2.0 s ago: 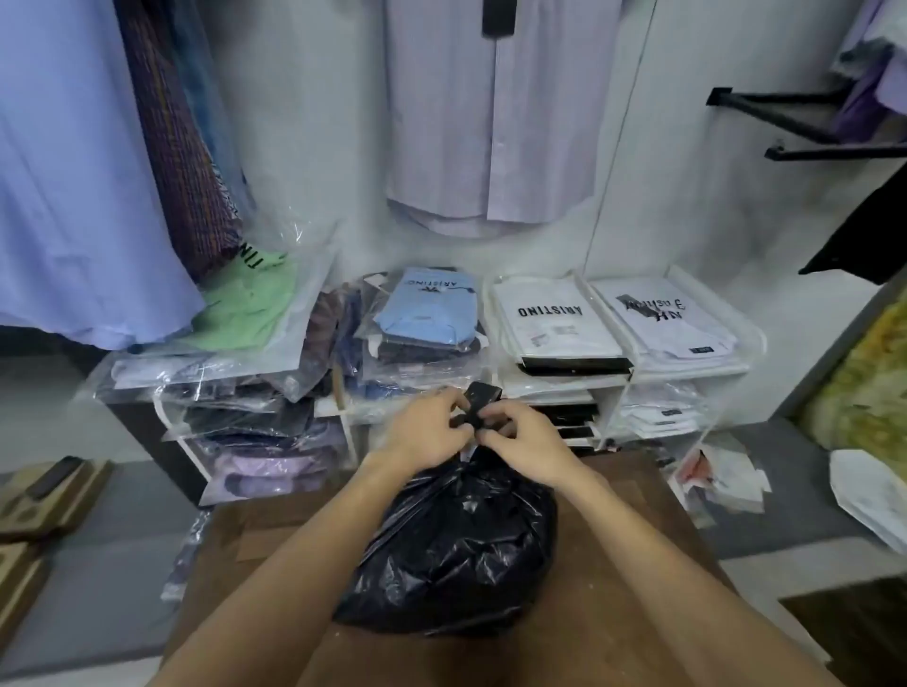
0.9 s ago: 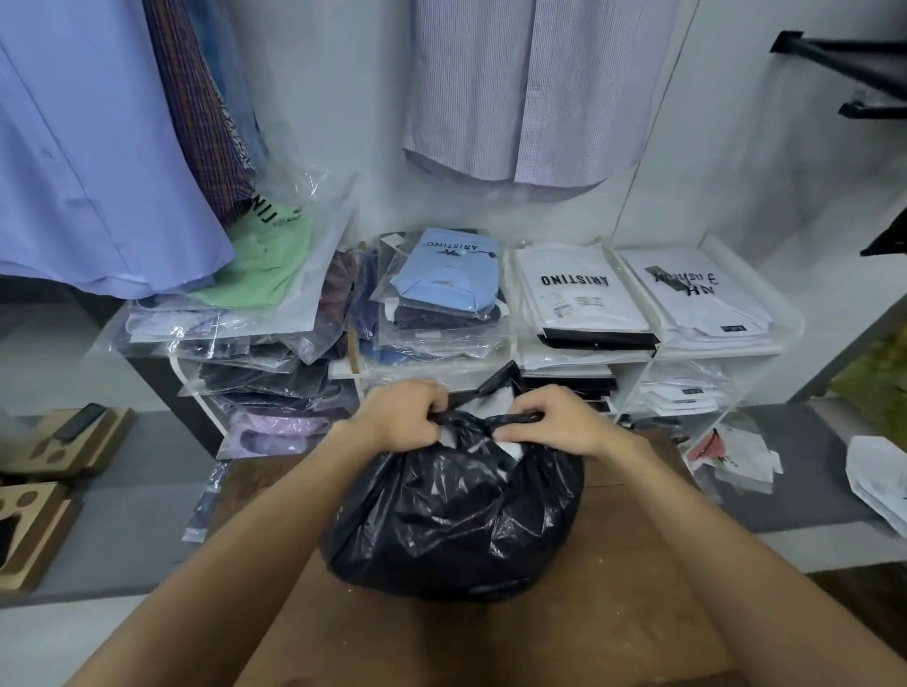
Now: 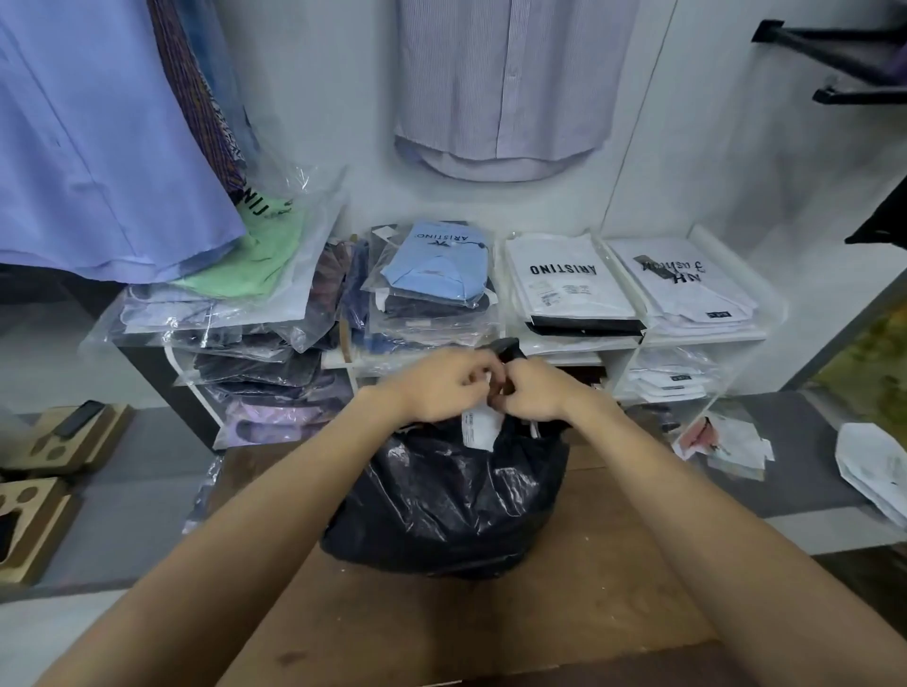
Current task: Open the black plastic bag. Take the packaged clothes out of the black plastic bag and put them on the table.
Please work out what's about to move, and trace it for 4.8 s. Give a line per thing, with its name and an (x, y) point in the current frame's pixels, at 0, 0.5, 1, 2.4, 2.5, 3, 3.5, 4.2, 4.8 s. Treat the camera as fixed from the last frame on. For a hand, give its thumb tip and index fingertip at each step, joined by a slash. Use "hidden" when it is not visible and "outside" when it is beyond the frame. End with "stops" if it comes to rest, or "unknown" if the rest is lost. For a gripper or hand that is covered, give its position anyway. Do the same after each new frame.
black plastic bag: (446, 496) (443, 486) (444, 485) (468, 475) (468, 475) (468, 475) (468, 475) (468, 475) (457, 470)
white Aristino package with black strip: (482, 428) (482, 428) (478, 401) (636, 212) (643, 180) (678, 270) (686, 455) (662, 521) (662, 521)
left hand: (479, 386)/(497, 382) (409, 423)/(421, 361) (441, 379)/(462, 357) (430, 223)/(455, 270) (441, 245)/(445, 272) (560, 219)/(578, 190) (601, 376)/(629, 362) (547, 302)/(555, 293) (392, 383)/(379, 336)
right hand: (494, 401)/(496, 407) (540, 437)/(527, 425) (479, 407)/(497, 378) (630, 210)/(624, 199) (643, 204)/(635, 195) (650, 316)/(651, 308) (690, 458)/(696, 449) (554, 345)/(539, 338) (477, 415)/(477, 385)

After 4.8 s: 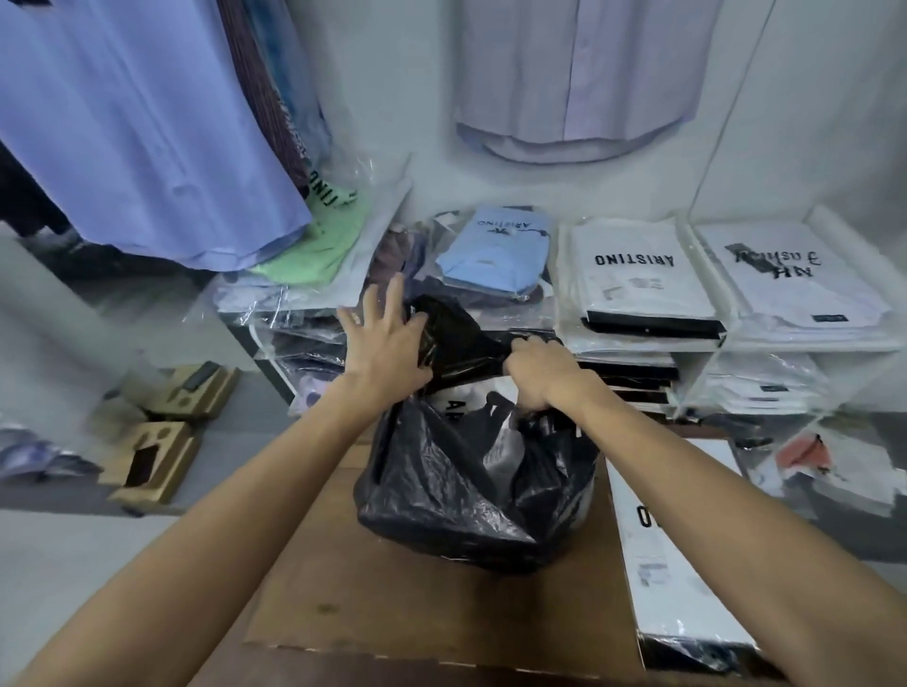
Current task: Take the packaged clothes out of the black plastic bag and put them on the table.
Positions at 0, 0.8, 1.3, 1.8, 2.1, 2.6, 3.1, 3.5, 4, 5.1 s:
black plastic bag: (475, 467) (470, 486) (477, 470) (474, 463) (478, 458) (478, 463) (462, 474) (465, 477) (477, 479) (471, 469)
white Aristino package: (475, 401) (484, 413) (666, 269) (706, 451) (684, 518) (692, 523) stops
white Aristino package with black header: hidden hidden (501, 426) (501, 426) (501, 426) (501, 426) (486, 440) (482, 436) (519, 383) (671, 443)
left hand: (425, 375)/(417, 328) (380, 396)/(406, 331) (385, 391)/(399, 336) (415, 369)/(421, 327) (423, 371)/(425, 328) (414, 377)/(426, 330) (420, 379)/(430, 340) (426, 378)/(433, 344) (417, 374)/(412, 352) (413, 365)/(425, 331)
right hand: (511, 412)/(515, 382) (484, 387)/(489, 389) (755, 293)/(754, 250) (759, 453)/(756, 427) (721, 517)/(739, 503) (591, 328)/(590, 310) (472, 430)/(503, 397) (480, 400)/(483, 385) (550, 329)/(553, 319) (724, 455)/(730, 451)

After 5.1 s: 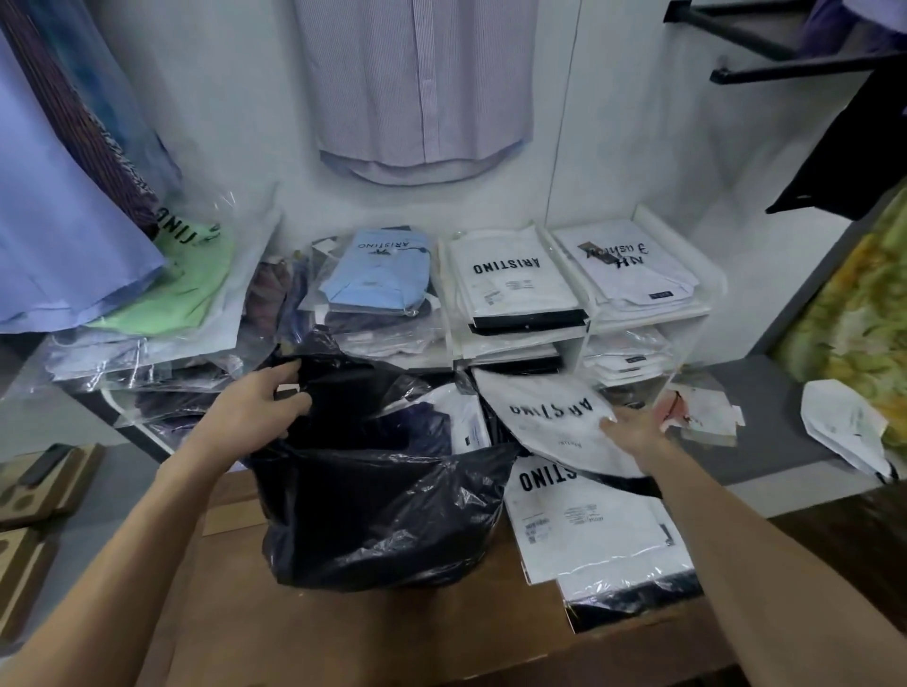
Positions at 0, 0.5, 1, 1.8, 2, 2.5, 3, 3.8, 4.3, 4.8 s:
black plastic bag: (380, 489) (382, 485) (371, 487) (277, 482) (274, 485) (282, 495) (290, 505) (176, 553) (121, 576) (121, 576)
white Aristino package with black header: (560, 422) (582, 498) (559, 494) stops
packaged navy garment: (411, 429) (411, 429) (411, 429) (411, 429) (411, 429) (352, 486) (317, 379) (436, 418) (468, 529) (473, 615)
packaged light blue garment: hidden hidden hidden hidden hidden hidden hidden (276, 476) (268, 493) (279, 512)
left hand: (306, 398)/(314, 361) (332, 444)/(322, 377) (280, 466)/(291, 370) (234, 428)/(251, 377) (250, 423)/(263, 372) unknown
right hand: (604, 423)/(608, 419) (633, 480)/(639, 476) (569, 418)/(595, 402) (361, 473)/(364, 461) (350, 453)/(364, 412) (319, 450)/(316, 456) (360, 288)/(351, 290) (493, 464)/(488, 457) (518, 527)/(516, 498) (280, 408)/(261, 419)

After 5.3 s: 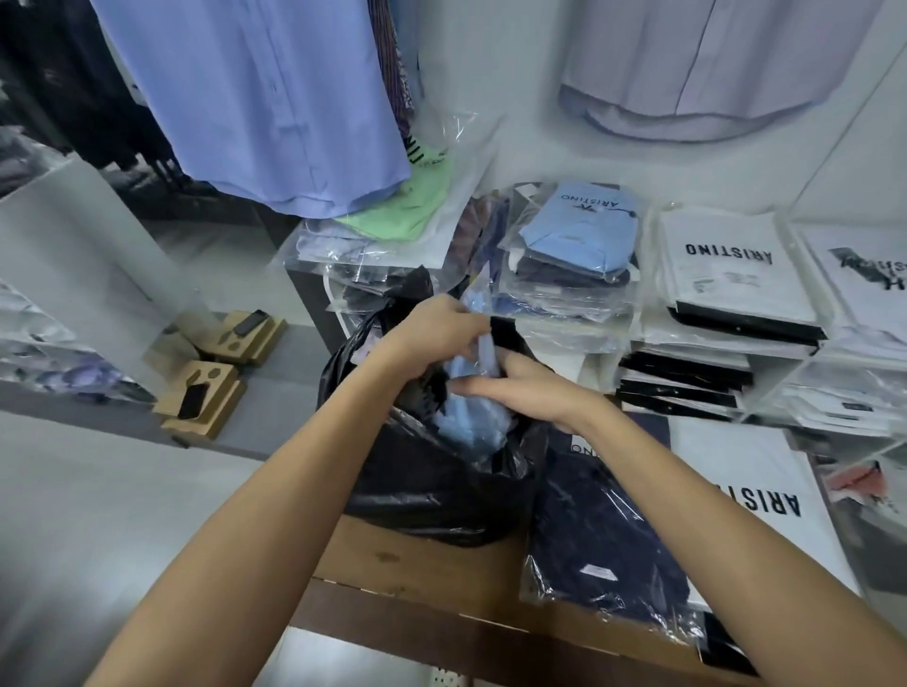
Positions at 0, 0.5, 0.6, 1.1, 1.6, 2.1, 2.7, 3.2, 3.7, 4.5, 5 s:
black plastic bag: (425, 453) (425, 453) (425, 453) (425, 453) (425, 453) (425, 453) (442, 439) (425, 454) stops
packaged light blue garment: (475, 382) (629, 233) (631, 250) (626, 442) (613, 488) (606, 498) stops
white NH Fashion packaged shirt: (504, 376) (504, 376) (504, 376) (504, 376) (504, 376) (480, 403) (489, 392) (517, 403) (550, 234) (692, 367) (567, 492)
left hand: (482, 327)/(474, 349) (520, 245)/(499, 276) (541, 238)/(557, 262) (616, 352)/(604, 304) (612, 355)/(619, 344) (507, 396)/(491, 408) (500, 379)/(492, 389) (571, 387)/(561, 402) (480, 267)/(471, 285) (615, 360)/(613, 354) (507, 440)/(501, 417)
right hand: (458, 388)/(456, 346) (637, 251)/(647, 218) (633, 269)/(629, 239) (686, 367)/(663, 370) (644, 478)/(660, 457) (601, 393)/(612, 365) (546, 343)/(545, 365) (544, 365)/(554, 358) (642, 227)/(632, 215) (751, 343)/(757, 323) (596, 468)/(609, 453)

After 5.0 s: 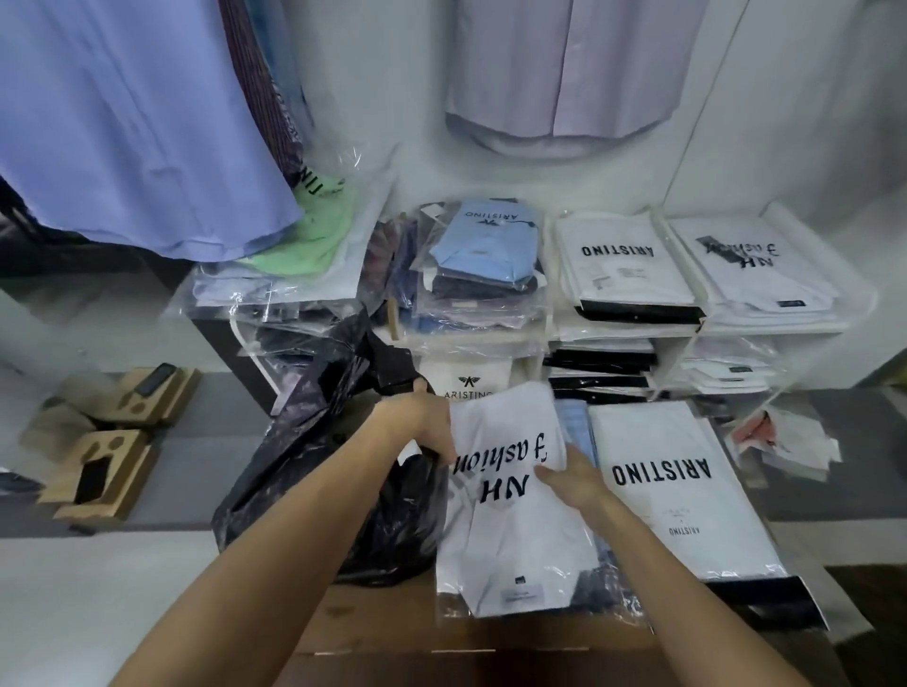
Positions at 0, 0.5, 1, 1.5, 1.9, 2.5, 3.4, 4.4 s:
black plastic bag: (326, 460) (326, 460) (272, 496) (270, 516) (272, 513) (275, 512) (249, 529) (261, 481)
white NH Fashion packaged shirt: (510, 499) (430, 542) (436, 547) stops
white NH Fashion packaged shirt with black tag: (412, 451) (412, 451) (412, 451) (412, 451) (274, 469) (264, 442) (183, 413) (446, 338)
left hand: (444, 460)/(436, 437) (347, 511)/(371, 470) (335, 397)/(343, 394) (275, 447)/(301, 439) (267, 456)/(294, 447) (264, 383)/(276, 379) (194, 337)/(229, 351) (410, 341)/(402, 320)
right hand: (534, 469)/(544, 452) (470, 509)/(459, 499) (414, 425)/(408, 410) (333, 439)/(353, 446) (327, 462)/(353, 426) (297, 419)/(301, 418) (277, 331)/(278, 310) (489, 328)/(494, 319)

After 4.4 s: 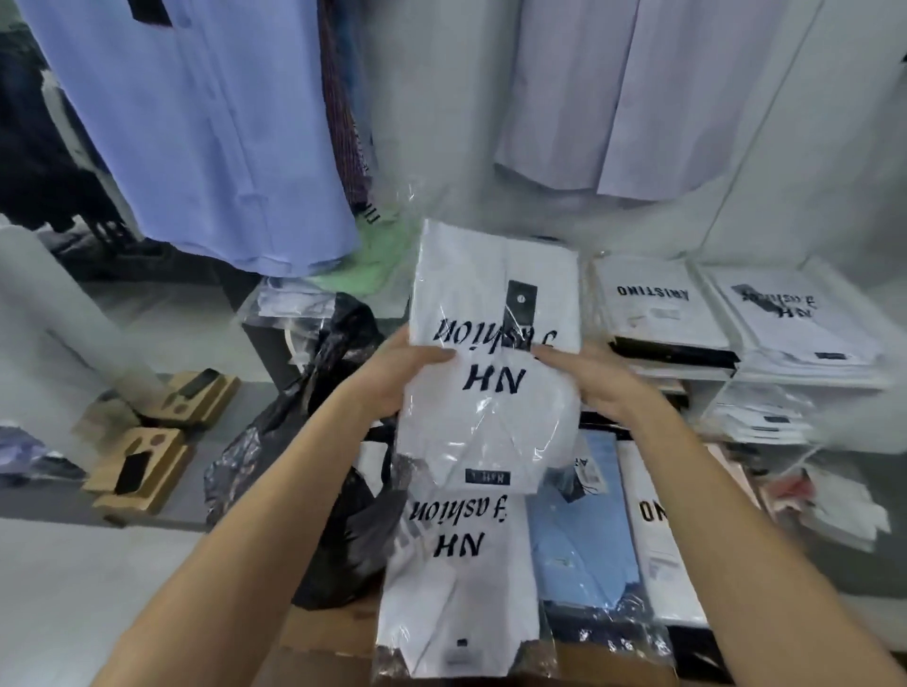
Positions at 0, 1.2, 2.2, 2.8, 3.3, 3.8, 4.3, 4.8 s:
black plastic bag: (312, 475) (323, 491) (313, 493) (325, 489) (327, 496) (340, 486) stops
white NH Fashion packaged shirt with black tag: (492, 357) (466, 557) stops
packaged white garment with Aristino bird logo: hidden (359, 427) (328, 445) (342, 377) (331, 352) (434, 278) (555, 340) (611, 487)
left hand: (456, 359)/(448, 340) (365, 430)/(367, 436) (298, 425)/(302, 416) (301, 367)/(311, 381) (292, 322)/(318, 339) (354, 311)/(364, 298) (539, 266)/(538, 248) (552, 417)/(552, 398)
right hand: (529, 353)/(533, 346) (486, 537)/(527, 519) (343, 429)/(370, 427) (382, 349)/(383, 343) (386, 319)/(374, 299) (531, 246)/(526, 214) (659, 395)/(618, 397) (667, 503)/(666, 494)

